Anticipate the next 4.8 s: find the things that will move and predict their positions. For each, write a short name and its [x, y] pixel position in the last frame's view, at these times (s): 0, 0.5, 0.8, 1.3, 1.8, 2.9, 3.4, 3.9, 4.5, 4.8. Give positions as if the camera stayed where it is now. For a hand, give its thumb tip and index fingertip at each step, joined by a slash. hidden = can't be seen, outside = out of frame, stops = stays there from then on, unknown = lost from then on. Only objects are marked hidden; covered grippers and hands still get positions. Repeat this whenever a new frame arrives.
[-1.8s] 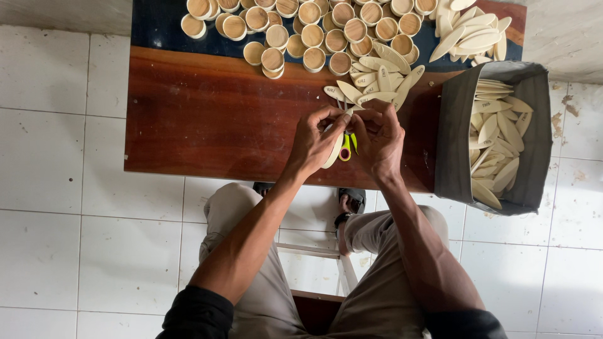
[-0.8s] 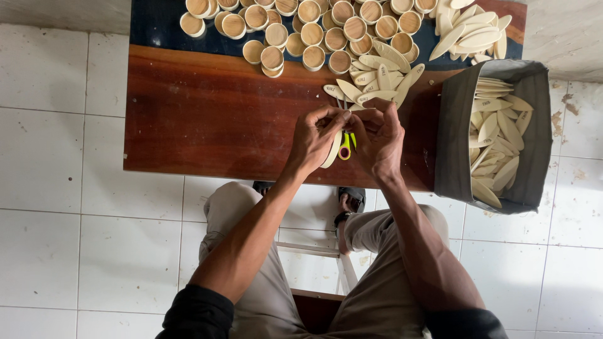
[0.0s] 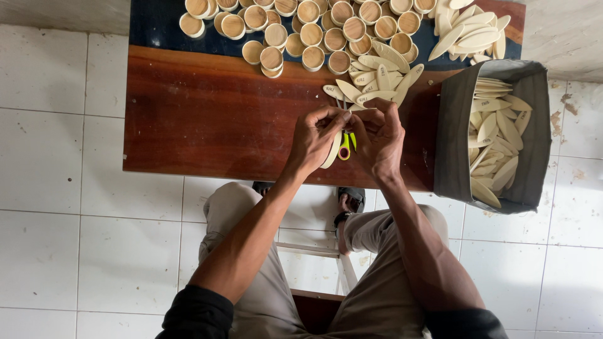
left hand: [350, 115]/[353, 118] [354, 117]/[353, 125] [354, 116]/[353, 124] [353, 116]/[354, 122] [351, 114]/[351, 122] [351, 119]/[348, 125] [346, 123]/[345, 125] stops
right hand: [353, 117]/[365, 105] [356, 115]/[369, 103] [353, 115]/[367, 103] [356, 117]/[367, 103] [351, 120]/[350, 110] [360, 115]/[359, 111] stops

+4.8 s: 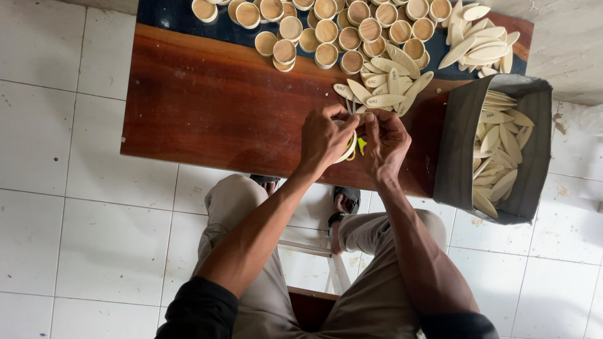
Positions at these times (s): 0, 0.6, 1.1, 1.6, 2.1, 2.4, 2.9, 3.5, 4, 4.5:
bunch of leaf-shaped wooden tags: [350, 144] [353, 144] [355, 129] [353, 120] [353, 118] [353, 118] [361, 108] [367, 97] stops
left hand: [357, 118]/[353, 126] [357, 122]/[350, 128] [366, 128]/[344, 126] [351, 129]/[336, 128] [344, 132]/[338, 134] [350, 127]/[336, 133] [370, 107]/[359, 113] [371, 97]/[362, 107] [370, 93]/[354, 110] [373, 95]/[359, 109]
right hand: [371, 113]/[369, 113] [365, 118]/[364, 116] [368, 115]/[368, 115] [374, 115]/[374, 117] [375, 115]/[376, 118] [375, 117]/[378, 118] [385, 102]/[385, 103] [392, 92]/[396, 83] [388, 91]/[385, 84] [390, 91]/[388, 87]

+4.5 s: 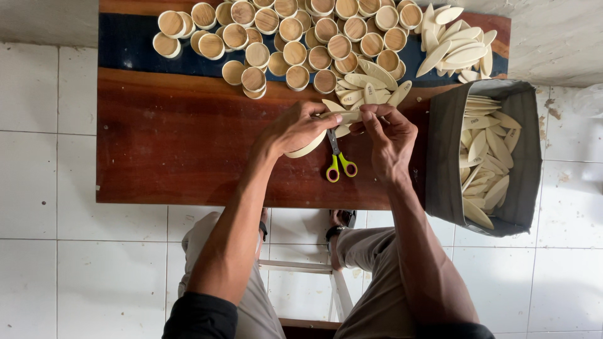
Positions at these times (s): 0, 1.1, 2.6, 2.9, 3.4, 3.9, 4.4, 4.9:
bunch of leaf-shaped wooden tags: [342, 121] [341, 120] [349, 119] [350, 120] stops
left hand: [346, 119]/[335, 133] [350, 119]/[336, 132] [349, 112]/[337, 128] [355, 112]/[339, 130] [354, 114]/[336, 133] [352, 114]/[334, 133] [349, 114]/[340, 128] [348, 118]/[336, 117]

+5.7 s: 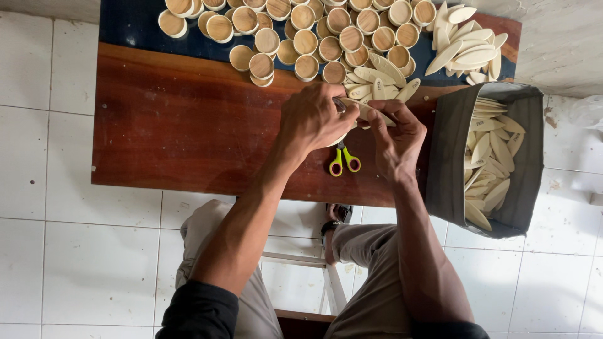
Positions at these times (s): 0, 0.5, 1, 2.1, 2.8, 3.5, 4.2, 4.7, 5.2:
left hand: [351, 100]/[342, 106] [359, 112]/[347, 109] [360, 114]/[349, 107] [352, 106]/[344, 108] [351, 105]/[348, 105] [356, 105]/[351, 106] [356, 108]/[351, 108] [354, 113]/[349, 115] [354, 107]/[352, 113]

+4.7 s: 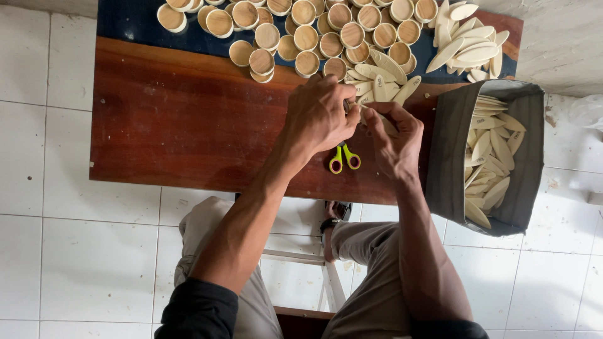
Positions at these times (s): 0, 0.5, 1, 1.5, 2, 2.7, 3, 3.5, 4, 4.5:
left hand: [354, 110]/[350, 112] [355, 104]/[352, 110] [356, 101]/[352, 110] [353, 106]/[350, 114] [351, 113]/[350, 123] [359, 109]/[354, 122] [358, 105]/[348, 123] [356, 104]/[353, 116] [356, 109]/[349, 121] [352, 113]/[344, 129]
right hand: [366, 108]/[364, 108] [368, 107]/[367, 108] [369, 108]/[366, 110] [369, 111]/[365, 113] [366, 116]/[361, 116] [368, 112]/[366, 117] [371, 109]/[370, 116] [371, 108]/[369, 114] [356, 118]/[352, 118] [360, 119]/[357, 120]

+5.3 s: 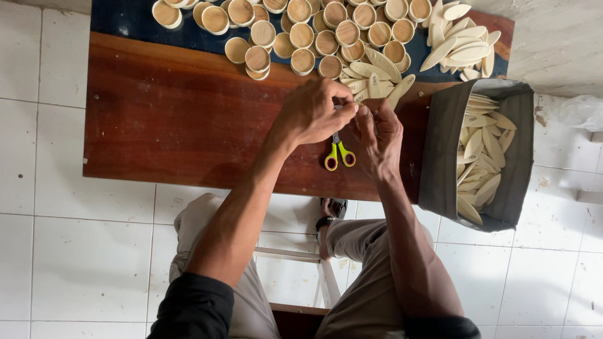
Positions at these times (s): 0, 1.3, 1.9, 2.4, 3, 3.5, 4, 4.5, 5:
bunch of leaf-shaped wooden tags: [356, 111] [358, 119] [354, 125] [362, 114] [364, 121] [364, 120] [366, 120] [363, 123] [356, 121]
left hand: [352, 107]/[348, 121] [364, 107]/[358, 109] [370, 112]/[364, 111] [372, 107]/[360, 109] [364, 107]/[358, 117] [369, 110]/[361, 127] [366, 108]/[361, 113] [375, 95]/[360, 102] [368, 114]/[363, 113]
right hand: [362, 108]/[355, 118] [370, 101]/[367, 114] [378, 97]/[370, 100] [375, 98]/[368, 105] [371, 99]/[359, 106] [373, 100]/[368, 111] [375, 96]/[368, 107] [382, 106]/[376, 111] [374, 103]/[369, 106]

